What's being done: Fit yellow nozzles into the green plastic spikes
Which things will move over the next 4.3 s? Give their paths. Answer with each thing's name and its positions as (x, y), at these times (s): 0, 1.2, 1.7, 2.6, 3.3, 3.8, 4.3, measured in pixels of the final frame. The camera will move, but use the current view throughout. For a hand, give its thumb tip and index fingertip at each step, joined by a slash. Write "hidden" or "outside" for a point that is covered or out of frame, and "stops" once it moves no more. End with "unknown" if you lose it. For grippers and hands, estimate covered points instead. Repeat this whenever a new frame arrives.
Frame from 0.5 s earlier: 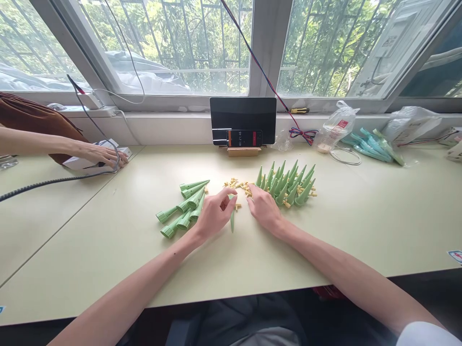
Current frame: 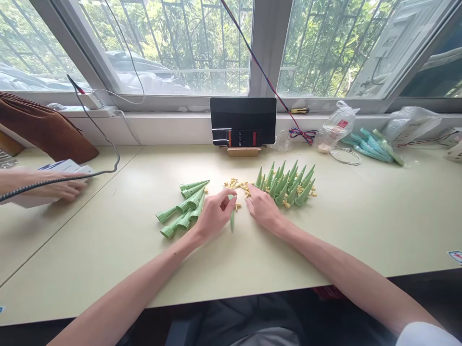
right hand: (248, 198)/(244, 187) (247, 199)/(237, 194) (247, 200)/(238, 195) (239, 199)/(235, 197) (242, 195)/(238, 194) (240, 197)/(237, 198) (243, 193)/(241, 195)

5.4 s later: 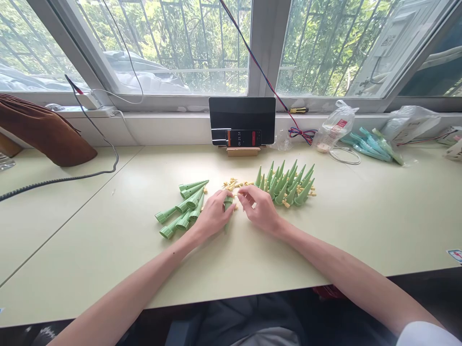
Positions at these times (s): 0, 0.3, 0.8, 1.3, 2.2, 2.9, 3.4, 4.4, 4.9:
left hand: (234, 203)/(235, 200) (232, 198)/(232, 196) (230, 194)/(229, 190) (229, 191)/(227, 189) (229, 190)/(226, 189) (232, 194)/(230, 191) (234, 194)/(231, 188) stops

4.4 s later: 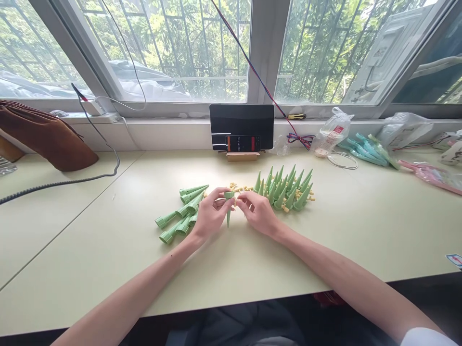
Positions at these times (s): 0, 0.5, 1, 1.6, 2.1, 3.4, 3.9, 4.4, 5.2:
right hand: (238, 201)/(237, 204) (238, 201)/(241, 210) (238, 201)/(237, 207) (237, 203)/(238, 206) (239, 201)/(243, 212) (239, 201)/(242, 212) (238, 204)/(240, 205) (240, 200)/(248, 214) (239, 202)/(242, 213)

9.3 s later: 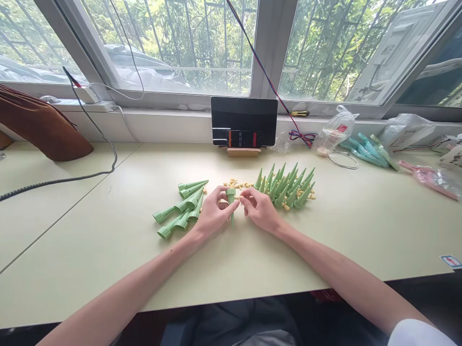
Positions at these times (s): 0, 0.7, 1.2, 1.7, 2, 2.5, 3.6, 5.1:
green plastic spike: (231, 204) (231, 203) (232, 203) (232, 204) (232, 203) (232, 203) (233, 203) (243, 203)
left hand: (241, 201)/(234, 194) (241, 203)/(234, 194) (242, 203)/(235, 193) (242, 203)/(236, 194) (241, 204)/(236, 194) (242, 204)/(237, 194) (242, 203)/(236, 194) (239, 210)/(240, 209)
right hand: (240, 198)/(241, 201) (243, 198)/(244, 204) (243, 197)/(246, 205) (244, 196)/(248, 206) (244, 195)/(248, 207) (243, 195)/(247, 208) (242, 193)/(247, 208) (245, 200)/(244, 203)

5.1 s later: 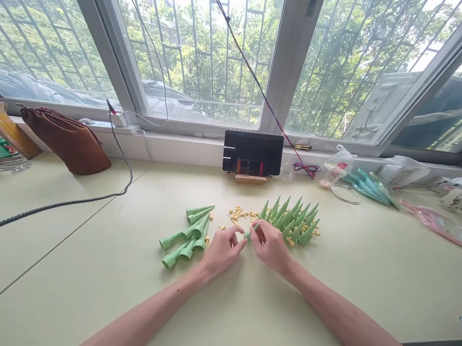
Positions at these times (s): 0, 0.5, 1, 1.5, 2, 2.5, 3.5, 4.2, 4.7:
green plastic spike: (250, 234) (253, 236) (264, 237) (268, 229) (268, 229) hidden hidden hidden hidden
left hand: (246, 240)/(246, 238) (243, 242)/(247, 247) (244, 242)/(246, 248) (243, 235)/(243, 239) (247, 238)/(247, 243) (248, 239)/(249, 244) (246, 230)/(244, 236) (239, 225)/(239, 232) (241, 227)/(242, 235)
right hand: (253, 230)/(252, 234) (254, 234)/(255, 241) (264, 234)/(263, 234) (250, 251)/(245, 250) (259, 251)/(255, 251) (263, 247)/(261, 247) (248, 248)/(253, 226) (238, 226)/(239, 209) (238, 225)/(244, 208)

